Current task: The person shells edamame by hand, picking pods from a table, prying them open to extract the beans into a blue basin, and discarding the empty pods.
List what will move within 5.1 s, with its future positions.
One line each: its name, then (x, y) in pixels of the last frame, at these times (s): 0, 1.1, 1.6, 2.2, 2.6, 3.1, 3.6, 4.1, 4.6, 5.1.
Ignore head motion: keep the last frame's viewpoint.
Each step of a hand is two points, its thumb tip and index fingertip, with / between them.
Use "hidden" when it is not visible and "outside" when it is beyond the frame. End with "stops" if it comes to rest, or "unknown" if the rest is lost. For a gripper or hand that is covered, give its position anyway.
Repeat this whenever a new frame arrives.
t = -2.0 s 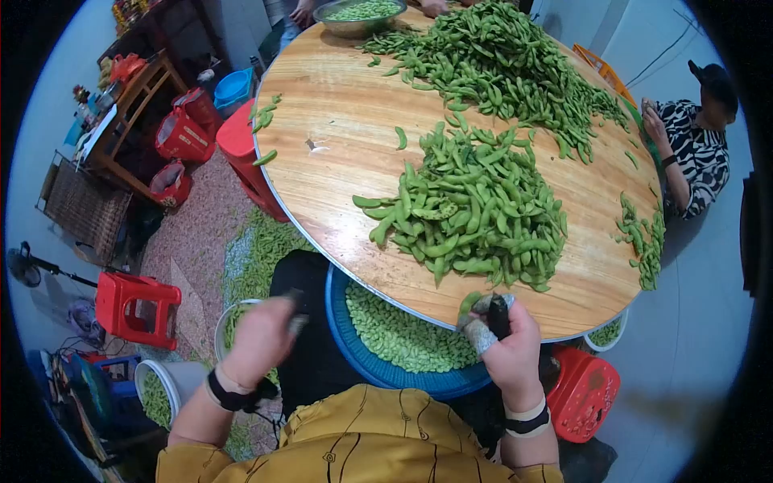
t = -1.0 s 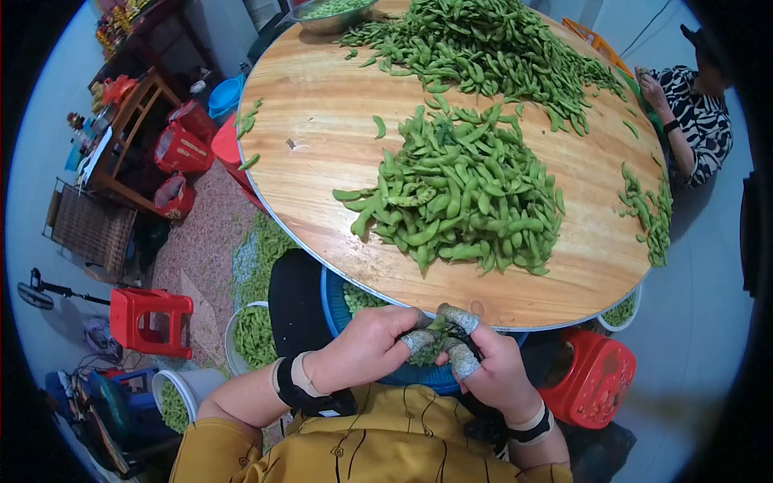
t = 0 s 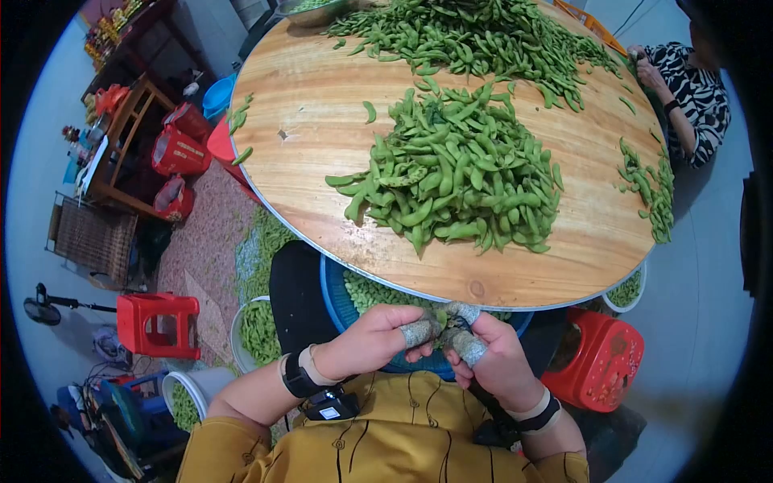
small black shelling tool: (459, 328) (473, 254) (492, 318) (467, 326) (470, 336) (485, 253) (488, 300) (474, 321) (466, 336) (445, 346)
green edamame pod: (458, 231) (456, 239) (449, 307) (451, 318) (448, 323) (286, 306) hidden hidden hidden hidden
green edamame pod: hidden hidden hidden hidden hidden hidden (451, 314) (449, 305) (448, 327) (429, 356)
left hand: (431, 338)/(435, 336) (291, 326)/(282, 296) (432, 338)/(442, 321) (434, 329)/(433, 321) (431, 318)/(431, 334) (277, 321)/(265, 317) (432, 330)/(445, 327) (432, 317)/(444, 313) (434, 328)/(442, 340) (424, 351)/(424, 363)
right hand: (453, 339)/(439, 323) (472, 267)/(473, 241) (470, 326)/(468, 299) (461, 344)/(444, 312) (447, 343)/(448, 315) (479, 266)/(487, 240) (457, 314)/(458, 294) (464, 336)/(459, 295) (455, 353)/(443, 323) (439, 361)/(441, 347)

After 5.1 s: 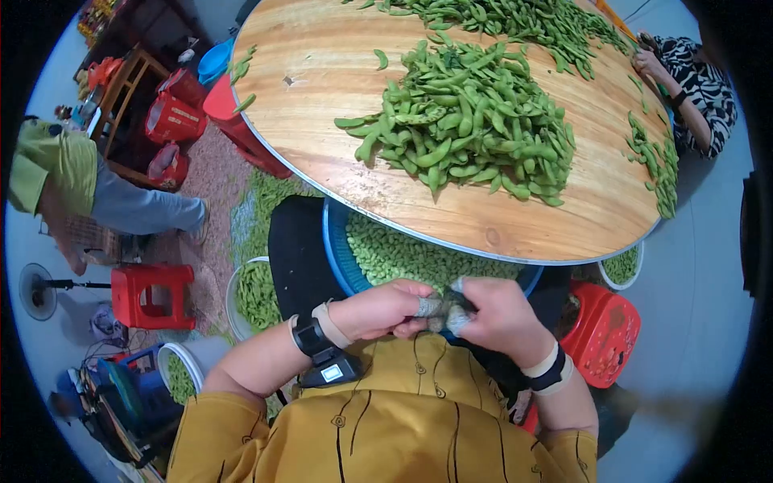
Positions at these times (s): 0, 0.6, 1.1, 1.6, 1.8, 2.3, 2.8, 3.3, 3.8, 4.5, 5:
small black shelling tool: (459, 299) (457, 290) (455, 282) (470, 290) (471, 283) (467, 290) (465, 286) (466, 290) (471, 300) (476, 307) (458, 310)
green edamame pod: hidden hidden (429, 299) (437, 291) (441, 288) (442, 279) (443, 280) (441, 279) (440, 282) (445, 295) (416, 291)
left hand: (437, 304)/(437, 317) (249, 277)/(246, 275) (410, 300)/(417, 299) (425, 305)/(434, 307) (424, 307)/(428, 300) (433, 297)/(435, 292) (436, 296)/(432, 298) (434, 294)/(427, 290) (432, 279)/(447, 303) (427, 299)/(433, 302) (400, 305)/(413, 290)
right hand: (452, 316)/(454, 300) (445, 306)/(443, 302) (434, 300)/(433, 293) (446, 304)/(450, 288) (450, 302)/(446, 278) (460, 309)/(443, 281) (457, 301)/(438, 277) (455, 307)/(442, 274) (462, 315)/(448, 284) (462, 311)/(471, 290) (450, 326)/(447, 309)

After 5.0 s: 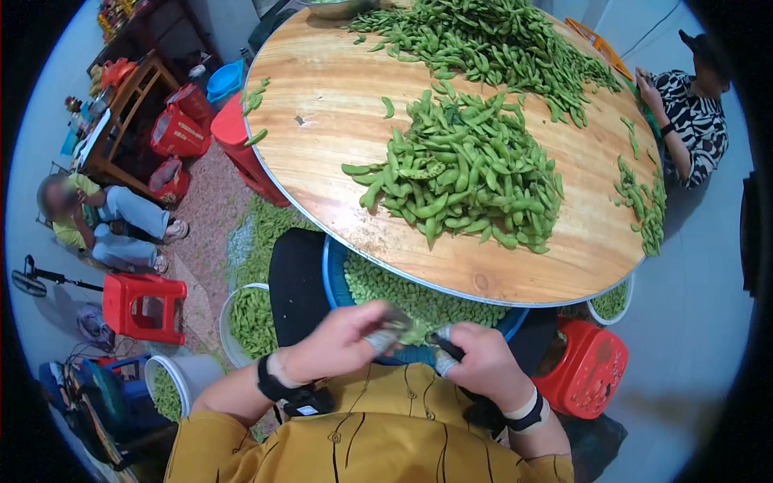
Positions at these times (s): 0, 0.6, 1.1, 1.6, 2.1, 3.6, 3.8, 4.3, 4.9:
small black shelling tool: (447, 347) (461, 252) (487, 306) (488, 310) (477, 312) (432, 331) (427, 332) (414, 327) (432, 328)
green edamame pod: hidden (447, 233) (453, 270) (471, 290) (462, 305) (407, 333) (395, 327) (394, 332) (414, 333)
left hand: (395, 340)/(407, 328) (374, 305)/(385, 290) (445, 294)/(456, 291) (452, 312)/(467, 303) (447, 320)/(452, 323) (388, 346)/(392, 347) (376, 331)/(371, 335) (380, 339)/(381, 337) (397, 349)/(402, 347)
right hand: (439, 360)/(437, 345) (450, 257)/(462, 237) (467, 311)/(470, 291) (475, 330)/(470, 283) (475, 326)/(458, 303) (429, 343)/(436, 327) (432, 346)/(430, 325) (413, 336)/(411, 321) (423, 339)/(432, 326)

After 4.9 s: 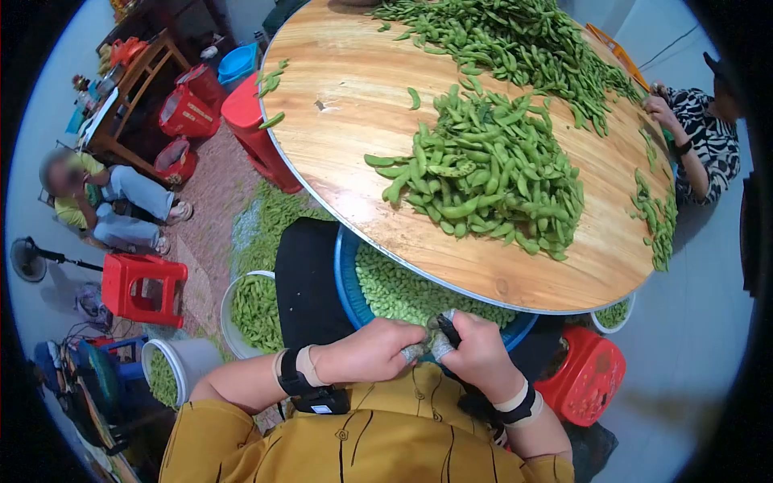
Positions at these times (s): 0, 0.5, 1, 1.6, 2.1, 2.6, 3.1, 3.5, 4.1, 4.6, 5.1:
small black shelling tool: (448, 330) (449, 329) (437, 333) (488, 323) (496, 328) (482, 325) (486, 318) (488, 314) hidden hidden (511, 321)
green edamame pod: hidden hidden hidden (471, 303) (466, 320) (461, 303) (460, 316) (468, 301) (475, 317) (471, 311) (479, 308)
left hand: (412, 350)/(417, 349) (423, 340)/(416, 344) (321, 295)/(320, 275) (470, 291)/(480, 269) (451, 321)/(456, 317) (450, 314)/(456, 312) (445, 329)/(455, 317) (454, 313)/(458, 304) (458, 333)/(450, 326) (445, 330)/(450, 314) (466, 326)/(466, 334)
right hand: (438, 341)/(448, 328) (437, 343)/(446, 326) (444, 343)/(440, 329) (470, 329)/(464, 328) (470, 333)/(470, 322) (467, 341)/(463, 306) (479, 332)/(469, 298) (480, 331)/(472, 285) (485, 338)/(469, 309) (479, 334)/(466, 305) (488, 325)/(498, 296)

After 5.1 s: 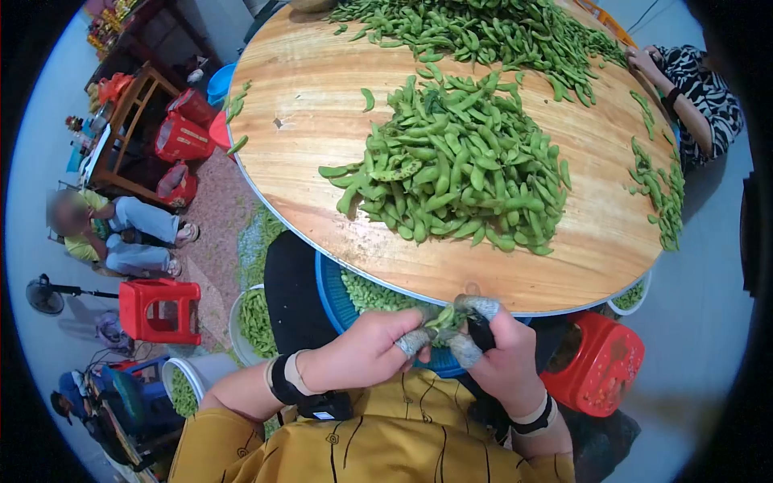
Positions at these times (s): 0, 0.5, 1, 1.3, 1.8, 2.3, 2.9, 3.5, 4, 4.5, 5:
small black shelling tool: (479, 330) (457, 341) (513, 271) (516, 291) (493, 331) (479, 337) (466, 337) (470, 344) (464, 340) (467, 348) (473, 346)
green edamame pod: (442, 318) (422, 325) (268, 288) hidden hidden hidden hidden hidden hidden hidden hidden
green edamame pod: hidden hidden (499, 242) (473, 270) (458, 309) (460, 328) (442, 325) (433, 344) (428, 340) (428, 367) (426, 351)
left hand: (426, 338)/(430, 345) (399, 341)/(405, 340) (254, 305)/(260, 280) (345, 317)/(358, 289) (441, 327)/(455, 317) (439, 334)/(450, 324) (435, 338)/(423, 340) (420, 354)/(416, 368) (405, 347)/(402, 343) (415, 351)/(421, 371) (417, 335)/(425, 355)
right hand: (453, 335)/(463, 303) (441, 351)/(451, 327) (514, 278)/(515, 251) (496, 297)/(500, 270) (478, 339)/(481, 296) (471, 349)/(457, 317) (458, 355)/(443, 325) (449, 350)/(455, 334) (448, 343)/(458, 326) (452, 363)/(447, 362) (453, 354)/(451, 340)

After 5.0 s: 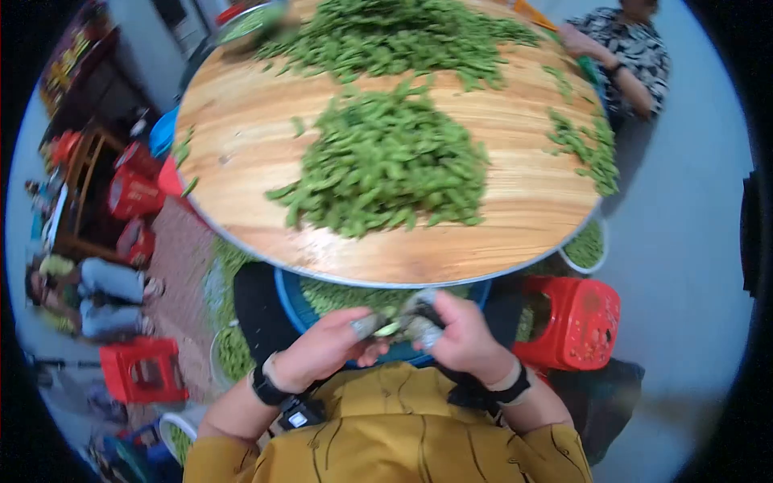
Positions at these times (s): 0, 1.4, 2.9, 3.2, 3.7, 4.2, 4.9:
small black shelling tool: (429, 315) (418, 307) (396, 313) (393, 313) (396, 318) (496, 242) (462, 266)
green edamame pod: (388, 328) (299, 328) (373, 324) (373, 323) (377, 324) hidden hidden
green edamame pod: hidden hidden (470, 220) (470, 220) (470, 220) (478, 223) (447, 252)
left hand: (375, 315)/(389, 334) (294, 328)/(303, 320) (358, 332)/(366, 329) (361, 335)/(370, 328) (368, 329)/(372, 320) (370, 331)/(373, 314) (402, 300)/(419, 275)
right hand: (413, 326)/(407, 314) (416, 313)/(421, 300) (385, 327)/(386, 319) (382, 324)/(386, 315) (396, 330)/(397, 309) (481, 245)/(487, 224) (439, 283)/(436, 270)

